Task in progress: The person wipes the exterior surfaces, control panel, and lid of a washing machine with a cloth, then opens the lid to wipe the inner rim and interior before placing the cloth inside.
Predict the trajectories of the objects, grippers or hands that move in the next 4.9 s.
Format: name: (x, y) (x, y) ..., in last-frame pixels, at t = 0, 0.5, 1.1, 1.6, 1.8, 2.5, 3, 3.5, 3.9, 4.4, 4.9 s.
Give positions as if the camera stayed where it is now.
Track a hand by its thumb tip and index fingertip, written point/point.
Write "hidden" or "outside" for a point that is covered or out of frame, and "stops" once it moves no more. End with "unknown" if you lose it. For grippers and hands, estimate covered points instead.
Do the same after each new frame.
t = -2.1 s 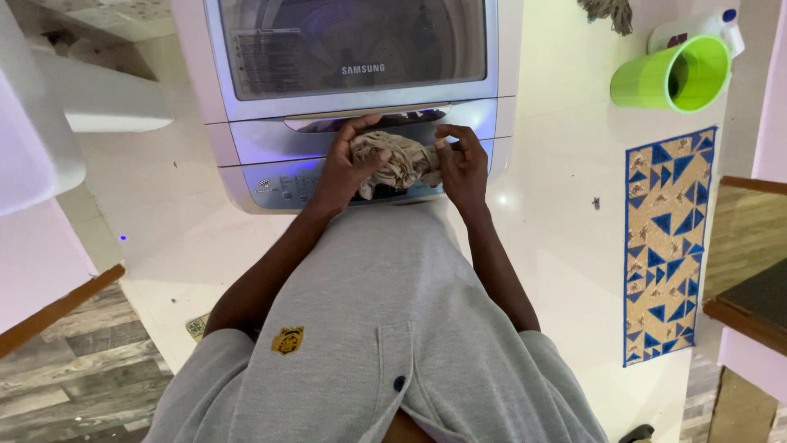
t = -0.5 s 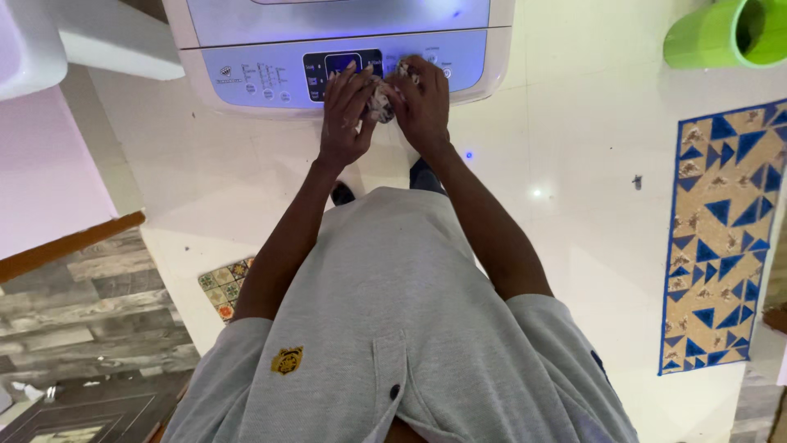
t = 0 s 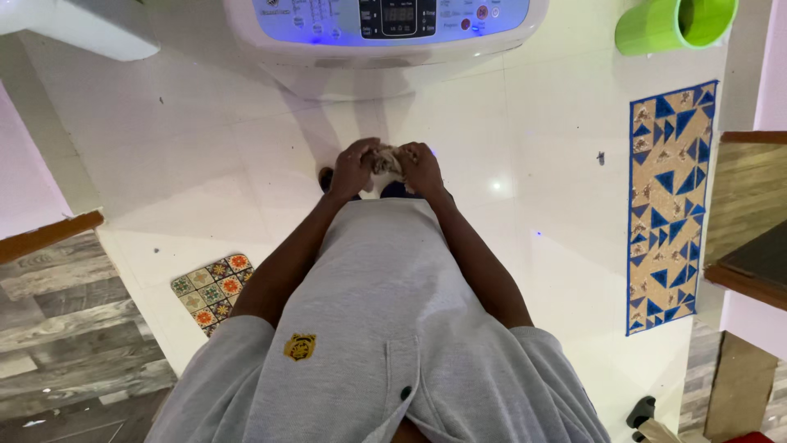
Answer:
crumpled beige cloth: (387, 161) (393, 187) (413, 208) (387, 190) (388, 178) (436, 139) (435, 73) (396, 79) (394, 75) (391, 79) (413, 65)
left hand: (371, 154)/(376, 140) (381, 175)/(377, 171) (410, 222)/(398, 193) (378, 191)/(378, 175) (374, 173)/(377, 163) (433, 152)/(430, 133) (422, 87)/(425, 79) (383, 92)/(384, 92) (384, 92)/(384, 90) (379, 96)/(378, 93) (396, 89)/(397, 92)
right hand: (398, 150)/(402, 151) (396, 196)/(403, 166) (421, 201)/(415, 201) (396, 187)/(392, 185) (397, 186)/(400, 175) (446, 149)/(454, 130) (419, 82)/(438, 66) (393, 85)/(410, 78) (390, 84)/(405, 80) (389, 90)/(401, 89) (413, 73)/(416, 67)

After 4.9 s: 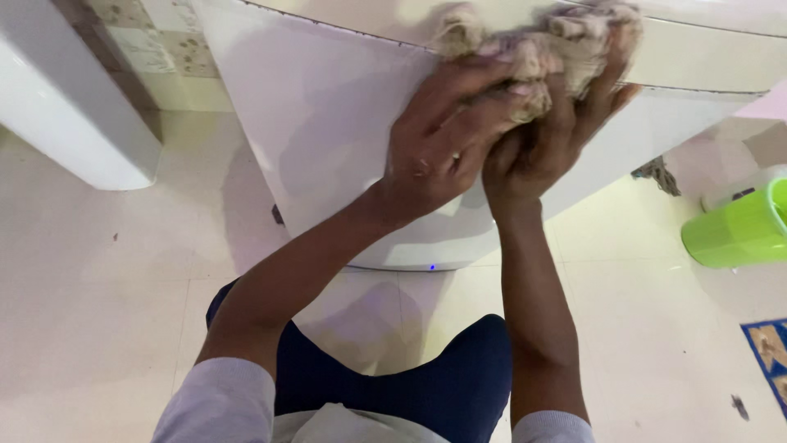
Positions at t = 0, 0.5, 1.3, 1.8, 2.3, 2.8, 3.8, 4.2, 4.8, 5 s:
crumpled beige cloth: (551, 52) (489, 145) (364, 106) (607, 52) (595, 92) (592, 156) (754, 94) (530, 70) (520, 21) (274, 29)
left hand: (492, 124)/(507, 103) (455, 171)/(468, 157) (342, 141)/(344, 136) (544, 115)/(579, 93) (560, 135)/(586, 121) (572, 193)/(596, 175) (697, 130)/(747, 116) (488, 115)/(508, 99) (460, 86)/(477, 53) (277, 87)/(263, 62)
right hand: (526, 110)/(548, 74) (441, 163)/(471, 152) (361, 151)/(363, 124) (566, 97)/(594, 91) (565, 135)/(590, 114) (561, 183)/(591, 170) (674, 138)/(748, 118) (517, 129)/(543, 100) (493, 97)/(512, 50) (313, 103)/(285, 74)

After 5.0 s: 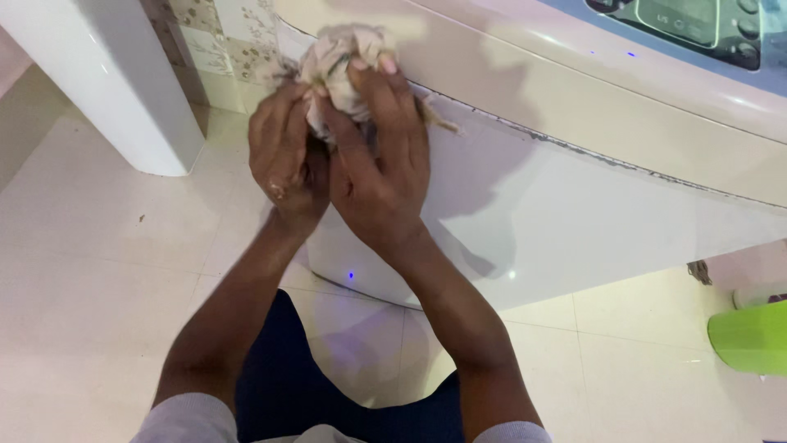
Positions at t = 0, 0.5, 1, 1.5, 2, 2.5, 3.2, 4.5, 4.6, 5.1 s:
crumpled beige cloth: (342, 68) (420, 21) (479, 157) (418, 177) (591, 257) (677, 274) (406, 250) (314, 206) (311, 228) (547, 291)
left hand: (332, 122)/(324, 97) (365, 67)/(364, 21) (421, 185)/(432, 170) (433, 215)/(413, 188) (574, 274)/(589, 267) (651, 292)/(672, 283) (397, 259)/(399, 256) (343, 222)/(322, 211) (330, 236)/(311, 226) (520, 306)/(535, 295)
right hand: (364, 142)/(343, 112) (404, 87)/(400, 19) (464, 193)/(453, 168) (415, 214)/(417, 211) (585, 274)/(590, 261) (637, 267)/(669, 274) (396, 264)/(397, 258) (313, 235)/(306, 227) (309, 252)/(304, 244) (521, 299)/(544, 301)

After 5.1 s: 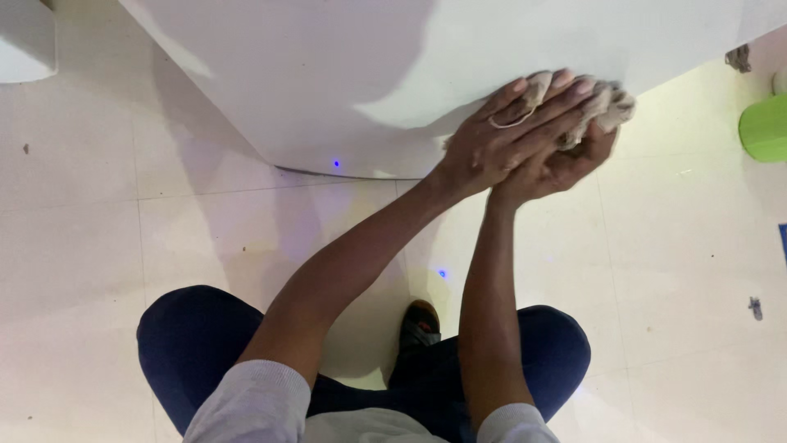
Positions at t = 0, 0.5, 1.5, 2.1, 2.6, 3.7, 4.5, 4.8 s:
crumpled beige cloth: (588, 105) (540, 68) (534, 151) (291, 144) (358, 121) (394, 166) (437, 170) (402, 144)
left hand: (544, 139)/(568, 116) (514, 109)/(515, 96) (537, 169)/(543, 152) (287, 164)/(277, 153) (317, 142)/(317, 133) (380, 178)/(380, 167) (420, 181)/(425, 171) (392, 171)/(389, 159)
right hand: (545, 128)/(581, 122) (520, 110)/(544, 93) (498, 152)/(520, 154) (303, 167)/(296, 154) (346, 144)/(341, 133) (393, 179)/(401, 166) (421, 174)/(444, 171) (391, 138)/(412, 129)

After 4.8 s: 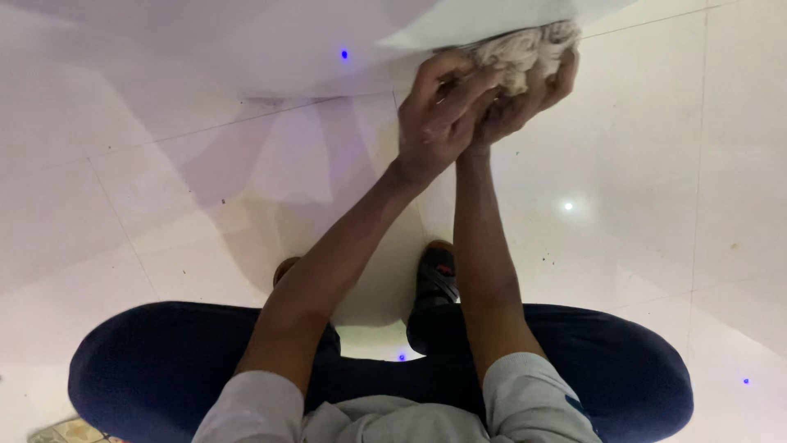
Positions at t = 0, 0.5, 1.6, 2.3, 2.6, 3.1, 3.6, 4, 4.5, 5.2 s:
crumpled beige cloth: (523, 53) (483, 82) (505, 228) (387, 258) (343, 428) hidden hidden hidden hidden hidden
left hand: (492, 99)/(496, 80) (451, 93)/(463, 83) (498, 212)/(505, 190) (363, 264)/(362, 236) (327, 384)/(332, 375) unknown
right hand: (504, 35)/(546, 28) (462, 93)/(491, 86) (521, 262)/(517, 242) (384, 299)/(371, 278) outside/(342, 407) unknown

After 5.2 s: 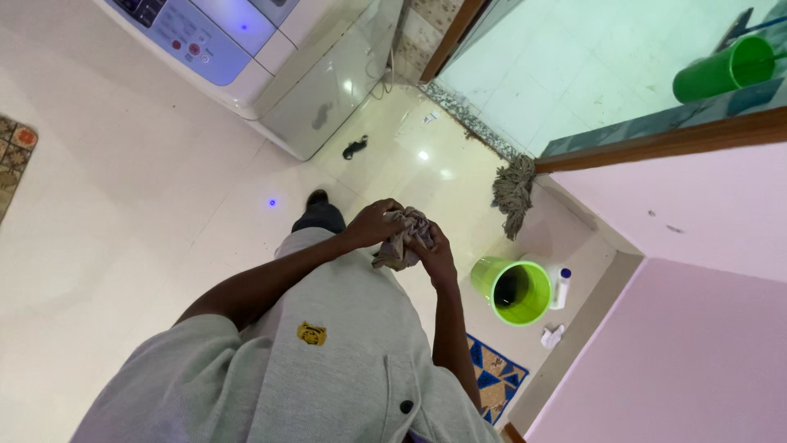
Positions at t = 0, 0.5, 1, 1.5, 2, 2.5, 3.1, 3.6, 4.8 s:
crumpled beige cloth: (405, 235) (400, 189) (384, 155) (430, 115) (431, 123) (428, 158) (434, 133) (428, 75) (331, 17)
left hand: (405, 223)/(399, 210) (397, 169)/(397, 167) (382, 162)/(374, 135) (429, 118)/(408, 110) (429, 133)/(410, 124) (425, 168)/(407, 154) (427, 146)/(407, 127) (436, 87)/(409, 63) (333, 34)/(335, 33)
right hand: (406, 239)/(412, 222) (394, 202)/(406, 168) (387, 165)/(385, 133) (440, 126)/(419, 101) (444, 134)/(421, 112) (443, 164)/(422, 138) (445, 142)/(429, 113) (439, 86)/(424, 63) (332, 34)/(326, 24)

